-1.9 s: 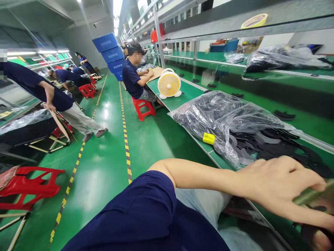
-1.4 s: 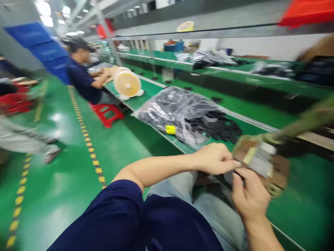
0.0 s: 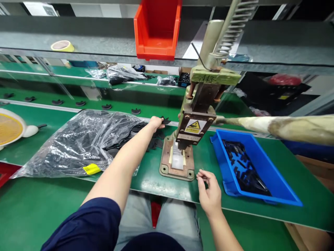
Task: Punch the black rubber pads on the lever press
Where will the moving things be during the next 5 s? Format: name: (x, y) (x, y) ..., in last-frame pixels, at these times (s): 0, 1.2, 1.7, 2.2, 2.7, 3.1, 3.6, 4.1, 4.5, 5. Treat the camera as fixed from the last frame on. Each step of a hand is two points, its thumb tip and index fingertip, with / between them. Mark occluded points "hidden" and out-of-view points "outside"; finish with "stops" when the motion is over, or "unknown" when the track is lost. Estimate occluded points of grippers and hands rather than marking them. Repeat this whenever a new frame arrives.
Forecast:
tape-wrapped press lever: (279, 126) (279, 126) (279, 126) (279, 126) (279, 126) (270, 127) (242, 169) (222, 159) (223, 160) (225, 162)
black curved padded part: (165, 121) (158, 123) stops
black curved plastic piece: hidden hidden (246, 153) (167, 181) (167, 180) (172, 151) (177, 152) stops
left hand: (166, 118)/(163, 120) (158, 168)/(155, 174) (157, 166)/(155, 172) (162, 186)/(165, 179) (162, 184)/(165, 182) (168, 152)/(170, 151) (171, 152)/(175, 152) (150, 140)/(151, 138) (150, 138)/(149, 132) (149, 133)/(150, 131)
right hand: (200, 179)/(200, 172) (236, 164)/(242, 161) (244, 152)/(249, 152) (171, 183)/(168, 178) (173, 182)/(170, 179) (320, 146)/(282, 120) (285, 222)/(241, 187) (225, 200)/(217, 193) (227, 204)/(218, 199) (228, 204)/(218, 200)

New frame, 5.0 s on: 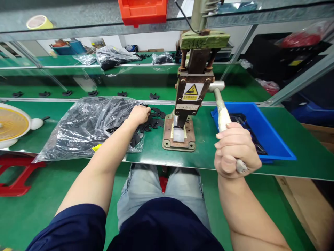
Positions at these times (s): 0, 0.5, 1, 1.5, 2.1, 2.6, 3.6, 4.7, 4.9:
tape-wrapped press lever: (224, 120) (225, 120) (225, 119) (225, 118) (225, 117) (224, 116) (222, 119) (268, 64) (274, 65)
black curved plastic piece: (178, 127) (178, 127) (178, 127) (178, 127) (178, 127) (178, 127) (178, 127) (177, 128) (172, 130)
black crescent rubber pad: (148, 112) (163, 126) (174, 130) (175, 130) (178, 128) (178, 128) (178, 128) (176, 128) (170, 131)
black crescent rubber pad: hidden hidden hidden hidden hidden (159, 109) (171, 124) (170, 125) (163, 128)
left hand: (150, 114)/(151, 112) (164, 129)/(160, 129) (179, 124)/(173, 126) (180, 127)/(176, 127) (151, 110)/(153, 108) (154, 113)/(160, 107) (175, 125)/(170, 127) (173, 126)/(168, 129) (167, 129)/(160, 132)
right hand: (227, 154)/(218, 155) (227, 154)/(219, 155) (226, 155)/(219, 156) (227, 155)/(219, 155) (225, 155)/(219, 156) (230, 155)/(219, 156) (224, 153)/(222, 156) (309, 75)/outside (228, 110)/(248, 92)

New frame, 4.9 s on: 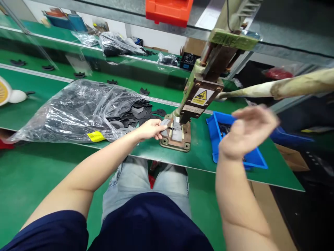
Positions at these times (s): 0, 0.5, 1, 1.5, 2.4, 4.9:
black curved plastic piece: (173, 128) (175, 142) (173, 142) (174, 144) (168, 95) (165, 93)
black crescent rubber pad: (172, 129) (173, 142) (168, 140) hidden hidden hidden
black crescent rubber pad: (165, 125) (165, 141) (163, 137) (168, 141) hidden hidden
left hand: (169, 127)/(162, 129) (173, 142)/(163, 143) (169, 138)/(162, 138) (171, 138)/(161, 142) (169, 97)/(167, 98) (160, 135)/(160, 133)
right hand: (233, 118)/(251, 106) (170, 142)/(170, 141) (171, 144)/(171, 139) (171, 146)/(171, 142) (197, 150)/(197, 145) (238, 131)/(234, 131)

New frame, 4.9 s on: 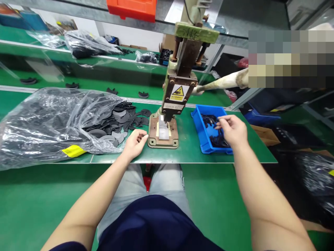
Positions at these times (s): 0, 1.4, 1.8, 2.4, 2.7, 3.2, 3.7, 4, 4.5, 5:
tape-wrapped press lever: (243, 79) (243, 79) (245, 77) (207, 116) (207, 114) (208, 112) (210, 113) (210, 116) stops
black curved plastic piece: (220, 130) (164, 148) (162, 126) stops
black crescent rubber pad: hidden hidden hidden hidden hidden hidden (149, 106) (143, 110) (146, 119) (161, 127)
left hand: (146, 136)/(146, 134) (158, 154)/(160, 151) (157, 125)/(161, 125) (159, 126)/(163, 126) (146, 112)/(149, 110) (145, 114)/(148, 111) (144, 109)/(147, 106) (140, 113)/(144, 109) (149, 122)/(144, 124) (164, 123)/(158, 124)
right hand: (218, 120)/(215, 121) (175, 151)/(174, 140) (214, 110)/(216, 99) (201, 144)/(205, 149) (200, 145)/(202, 149) stops

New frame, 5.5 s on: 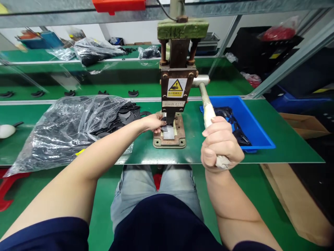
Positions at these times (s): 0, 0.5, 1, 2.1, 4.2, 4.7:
tape-wrapped press lever: (209, 114) (208, 114) (208, 112) (205, 114) (263, 51) (263, 51)
black curved plastic piece: (169, 125) (169, 125) (169, 125) (169, 125) (162, 145) (160, 145)
black crescent rubber pad: (164, 127) (165, 126) (165, 126) (165, 126) (165, 143) (161, 141)
black crescent rubber pad: hidden hidden (148, 113) (158, 122) (152, 143) (153, 144)
left hand: (170, 124)/(166, 124) (140, 112)/(141, 111) (145, 116)/(148, 111) (160, 121)/(156, 124) (159, 142)/(150, 146) (156, 137)/(150, 138)

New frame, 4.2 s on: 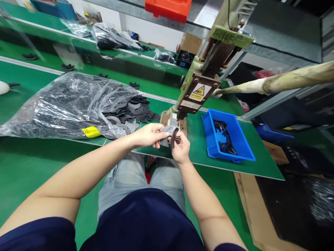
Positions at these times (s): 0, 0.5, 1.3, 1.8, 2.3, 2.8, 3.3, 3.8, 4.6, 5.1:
black curved plastic piece: (176, 137) (174, 137) (162, 115) (166, 88) stops
black curved plastic piece: hidden hidden hidden hidden hidden (223, 136) (182, 148) (185, 155) (180, 152) (181, 153)
left hand: (173, 134)/(163, 136) (170, 130)/(163, 130) (163, 111)/(156, 115) (165, 98)/(163, 103) (158, 132)/(154, 139) (158, 133)/(155, 138) (153, 132)/(152, 131) (151, 134)/(151, 134) (134, 131)/(137, 126) (130, 133)/(136, 128)

